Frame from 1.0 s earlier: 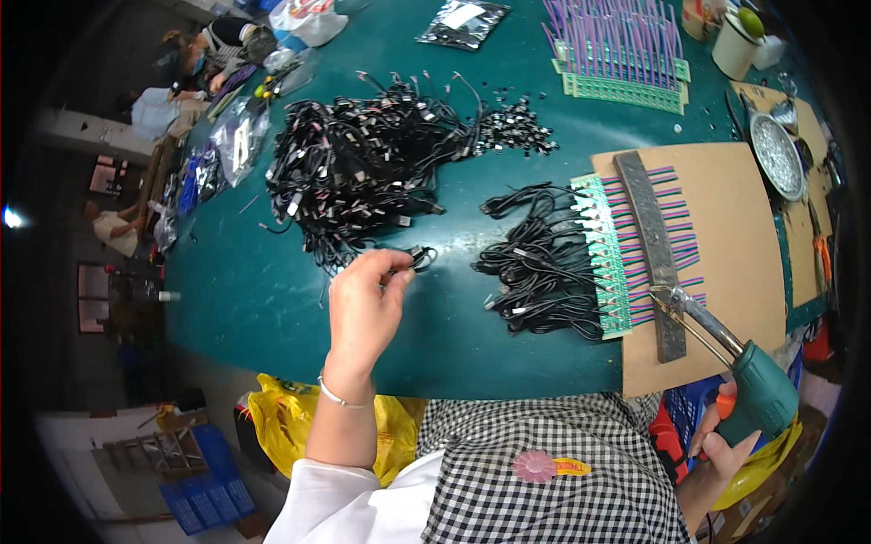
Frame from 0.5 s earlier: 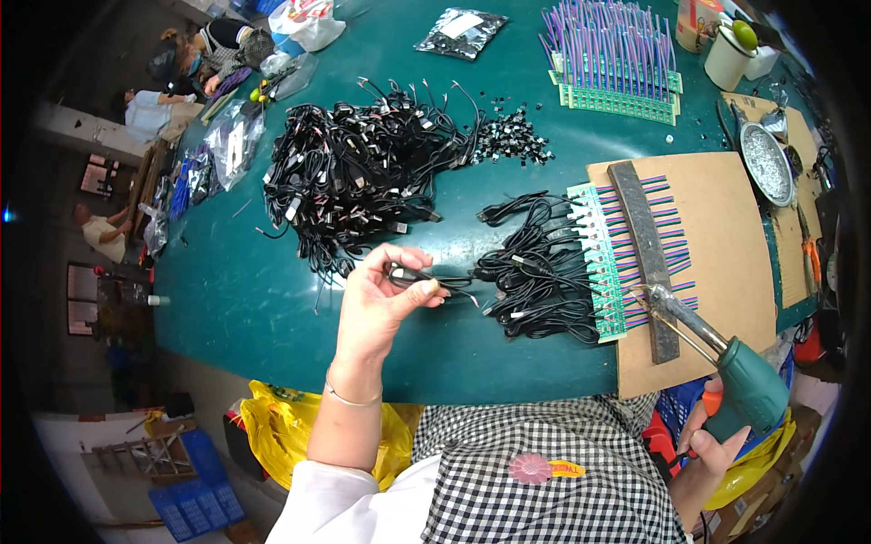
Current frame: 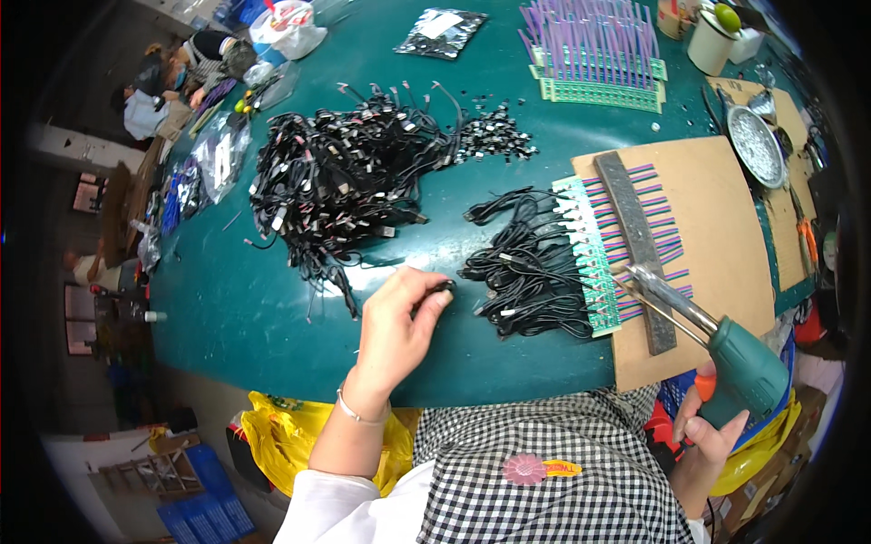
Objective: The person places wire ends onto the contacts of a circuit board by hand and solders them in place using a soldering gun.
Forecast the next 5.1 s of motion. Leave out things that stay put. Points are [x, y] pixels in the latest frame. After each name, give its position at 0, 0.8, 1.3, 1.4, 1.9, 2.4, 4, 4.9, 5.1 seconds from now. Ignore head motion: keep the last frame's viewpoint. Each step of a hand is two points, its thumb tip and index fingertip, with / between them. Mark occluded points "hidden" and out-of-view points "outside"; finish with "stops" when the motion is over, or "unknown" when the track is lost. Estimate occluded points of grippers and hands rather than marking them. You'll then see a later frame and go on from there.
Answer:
green soldering gun: [738, 356] [684, 305] [689, 297] [686, 296] [687, 293] [698, 344] [720, 399] [709, 408] [709, 407]
coiled black USB cable: [435, 291] [598, 398] [573, 372] [570, 371] [572, 369] [551, 335] [564, 325] [566, 339] [567, 337]
left hand: [441, 296]/[443, 281] [600, 390]/[605, 388] [606, 370]/[605, 364] [601, 372]/[602, 364] [602, 365]/[601, 358] [578, 331]/[576, 329] [578, 320]/[572, 319] [586, 329]/[578, 329] [585, 328]/[579, 326]
right hand: [686, 423]/[707, 361] [606, 383]/[636, 317] [623, 376]/[656, 314] [621, 377]/[656, 313] [618, 375]/[648, 314] [632, 402]/[664, 343] [679, 448]/[703, 396] [667, 458]/[688, 419] [668, 455]/[690, 417]

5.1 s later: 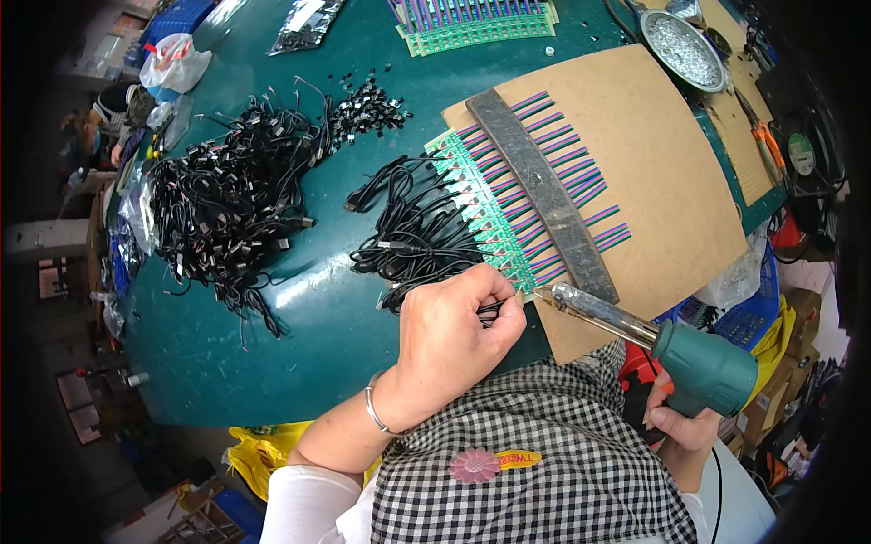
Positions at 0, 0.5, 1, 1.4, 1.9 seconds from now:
green soldering gun: [687, 355] [710, 348] [721, 323] [679, 267] [575, 165]
coiled black USB cable: [489, 313] [486, 313] [491, 305] [458, 322] hidden
left hand: [509, 297]/[500, 298] [505, 298]/[499, 300] [513, 293]/[506, 295] [471, 322]/[471, 308] [464, 319]/[407, 182]
right hand: [648, 416]/[667, 369] [663, 421]/[677, 354] [675, 406]/[699, 321] [645, 357]/[658, 322] [566, 245]/[611, 167]

